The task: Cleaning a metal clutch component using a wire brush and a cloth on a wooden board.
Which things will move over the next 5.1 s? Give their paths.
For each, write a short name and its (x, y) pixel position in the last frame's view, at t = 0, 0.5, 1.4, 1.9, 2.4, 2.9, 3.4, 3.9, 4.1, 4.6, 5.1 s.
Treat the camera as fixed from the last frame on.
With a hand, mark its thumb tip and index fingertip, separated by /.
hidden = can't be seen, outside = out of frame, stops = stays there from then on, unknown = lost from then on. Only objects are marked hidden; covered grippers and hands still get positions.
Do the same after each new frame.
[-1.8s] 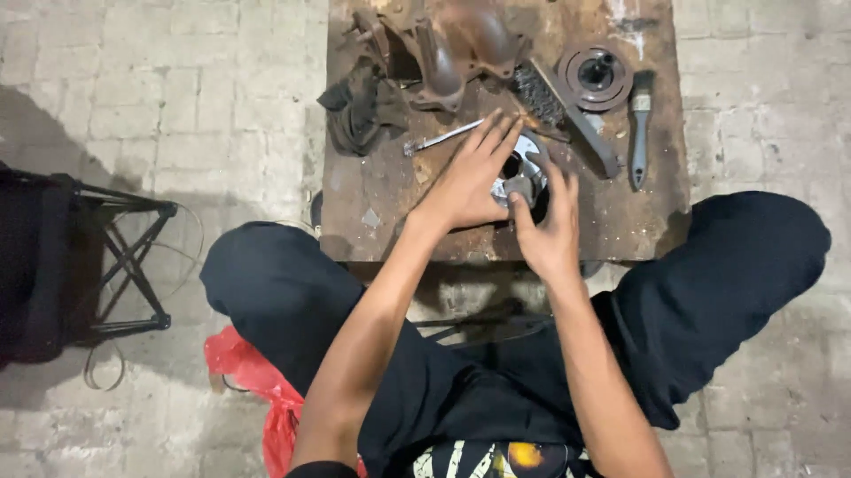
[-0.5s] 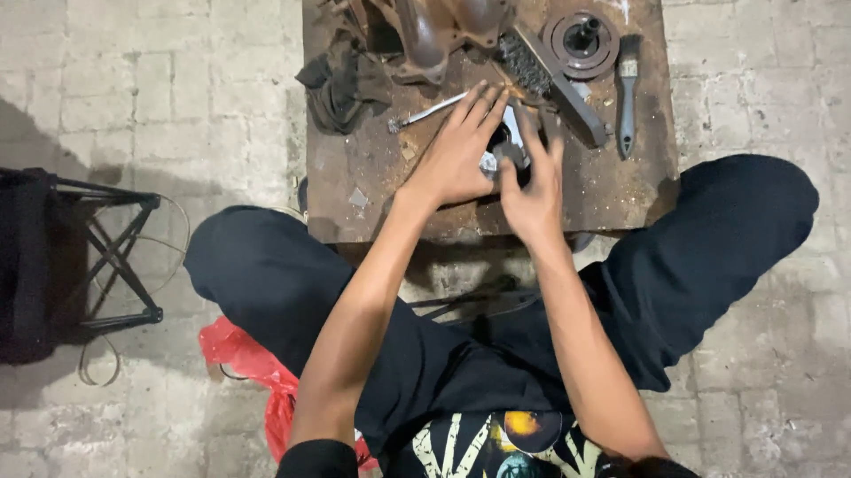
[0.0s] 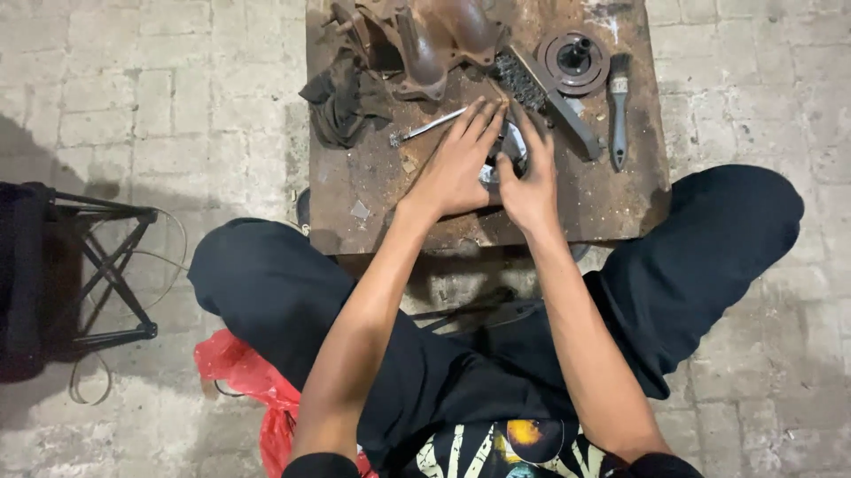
small gray piece of sandpaper: (505, 157) (499, 167) (499, 171) (497, 170) (504, 163) (504, 164) (490, 162) (499, 162) (488, 167) (493, 165) (498, 166)
left hand: (496, 183)/(499, 112) (495, 196)/(497, 113) (496, 206)/(490, 118) (495, 197)/(488, 121) (503, 196)/(492, 120) (501, 196)/(490, 120) (496, 198)/(497, 119) (502, 194)/(496, 115) (498, 200)/(498, 113) (503, 199)/(496, 116) (507, 200)/(500, 118)
right hand: (504, 155)/(514, 107) (501, 179)/(505, 127) (502, 183)/(499, 98) (497, 186)/(495, 110) (504, 176)/(495, 105) (505, 175)/(494, 103) (490, 177)/(494, 99) (501, 175)/(494, 93) (489, 181)/(494, 92) (502, 178)/(497, 89) (501, 179)/(506, 95)

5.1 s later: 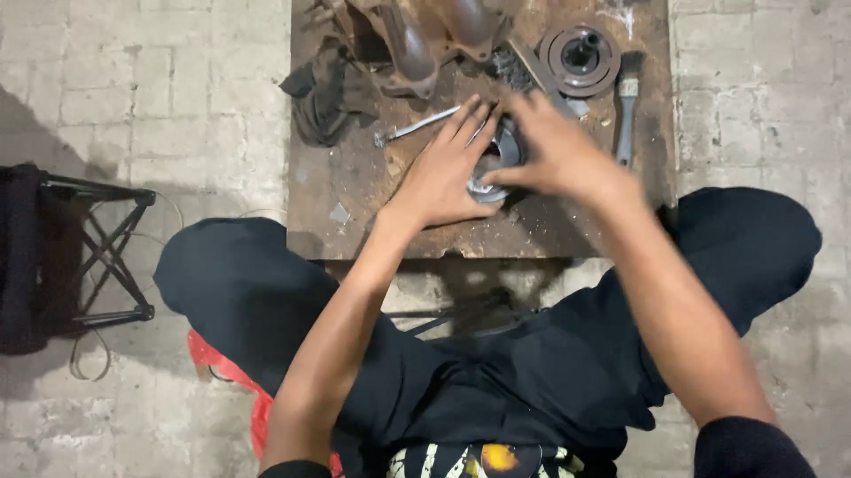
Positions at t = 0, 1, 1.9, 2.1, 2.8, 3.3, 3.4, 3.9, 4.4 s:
small gray piece of sandpaper: (488, 169) (505, 152) (478, 173) (485, 165) (484, 171) (489, 171) (482, 170) (487, 172) (491, 168)
right hand: (489, 183)/(501, 89) (513, 165)/(501, 86) (487, 183)/(487, 98) (492, 182)/(488, 87) (485, 187)/(488, 93) (504, 185)/(490, 98) (485, 188)/(485, 94) (498, 186)/(486, 103) (488, 182)/(498, 96)

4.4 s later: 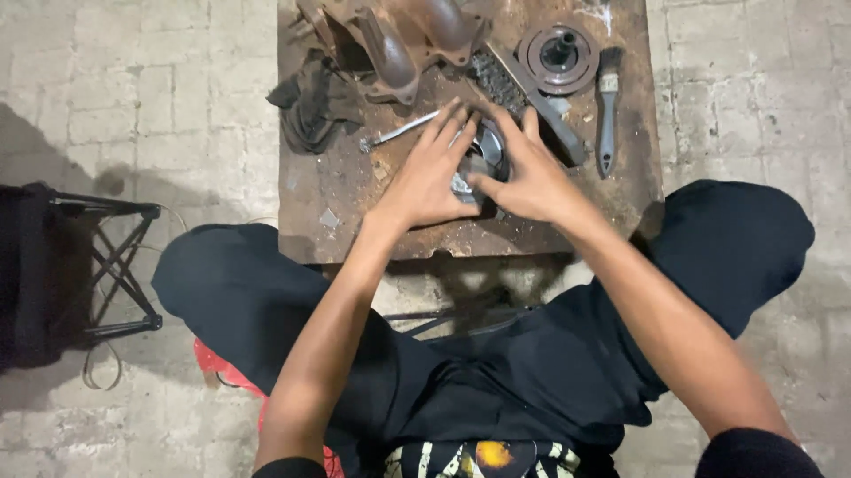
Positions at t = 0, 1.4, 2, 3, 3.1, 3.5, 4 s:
small gray piece of sandpaper: (473, 170) hidden (480, 184) (496, 179) (493, 180) (475, 191) (474, 193)
left hand: (472, 210)/(473, 121) (462, 216)/(465, 125) (481, 230)/(472, 123) (473, 220)/(467, 120) (473, 220)/(467, 118) (468, 218)/(468, 117) (463, 218)/(462, 116)
right hand: (472, 184)/(476, 99) (458, 196)/(447, 183) (505, 182)/(476, 176) (491, 186)/(492, 175) (491, 185)/(492, 175) (477, 204)/(470, 191) (483, 199)/(473, 185)

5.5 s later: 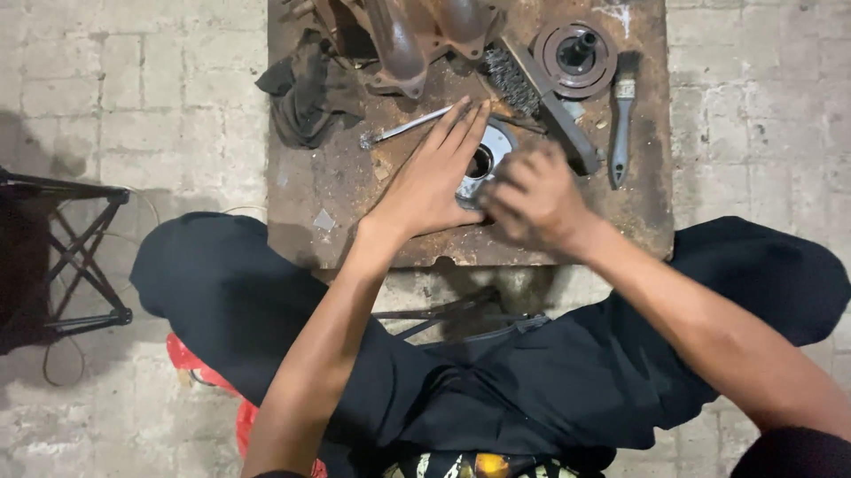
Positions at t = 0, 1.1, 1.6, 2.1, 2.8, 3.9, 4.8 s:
small gray piece of sandpaper: (483, 195) (481, 202) (503, 177) (485, 203) (489, 200) (493, 180) (494, 185)
right hand: (485, 192)/(489, 190) (483, 207)/(485, 202) (499, 179)/(506, 175) (485, 214)/(477, 202) (489, 205)/(498, 201) (493, 186)/(493, 184) (502, 189)/(508, 197)

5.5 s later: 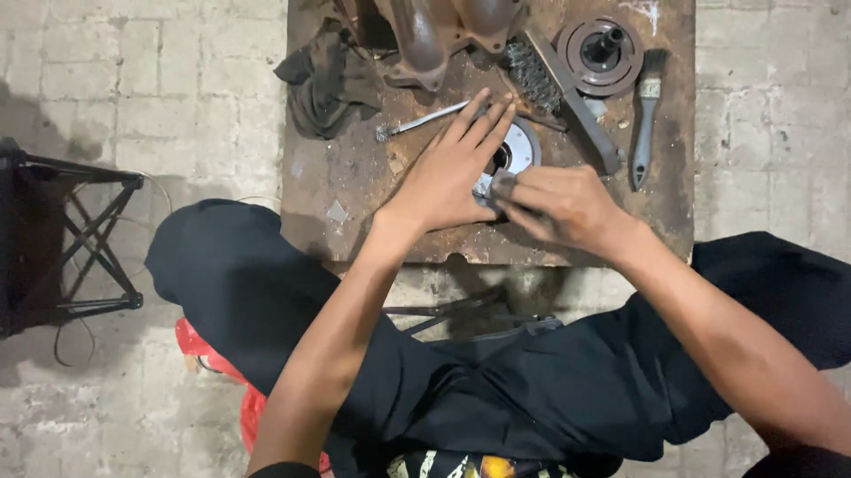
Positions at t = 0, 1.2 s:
right hand: (512, 199)/(502, 191) (505, 196)/(512, 121)

